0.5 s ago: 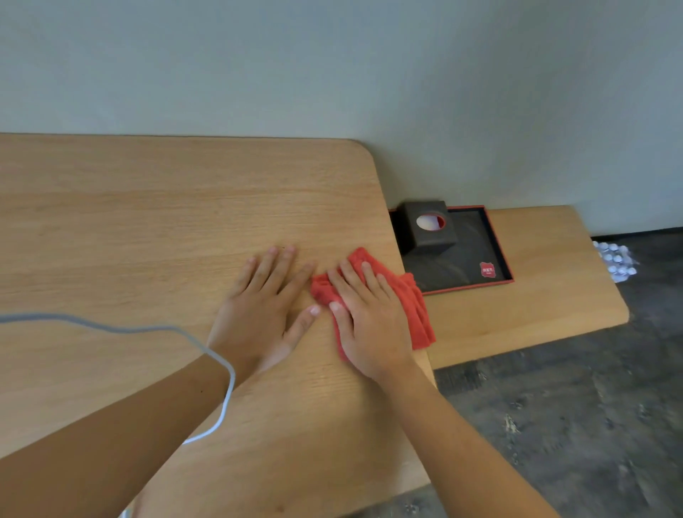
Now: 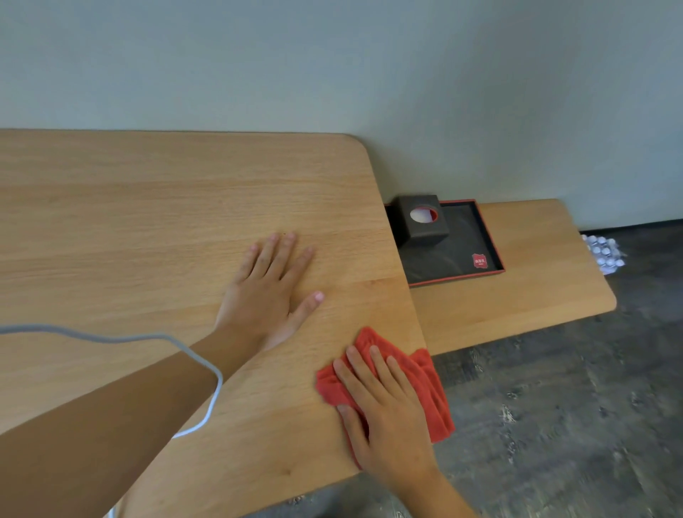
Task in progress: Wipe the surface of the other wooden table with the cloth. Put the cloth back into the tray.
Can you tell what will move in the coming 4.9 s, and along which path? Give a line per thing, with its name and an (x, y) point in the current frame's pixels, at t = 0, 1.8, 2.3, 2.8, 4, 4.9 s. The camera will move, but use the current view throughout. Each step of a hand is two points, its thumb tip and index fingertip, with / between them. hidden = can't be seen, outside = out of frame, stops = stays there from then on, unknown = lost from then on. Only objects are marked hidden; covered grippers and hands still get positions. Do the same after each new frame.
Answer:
red cloth: (390, 387) (417, 467) outside outside (607, 235) (465, 222)
left hand: (319, 289)/(307, 245) (323, 281)/(310, 248) outside outside (603, 237)/(595, 226) (449, 249)/(458, 238)
right hand: (342, 400)/(340, 359) (417, 447)/(405, 427) unknown

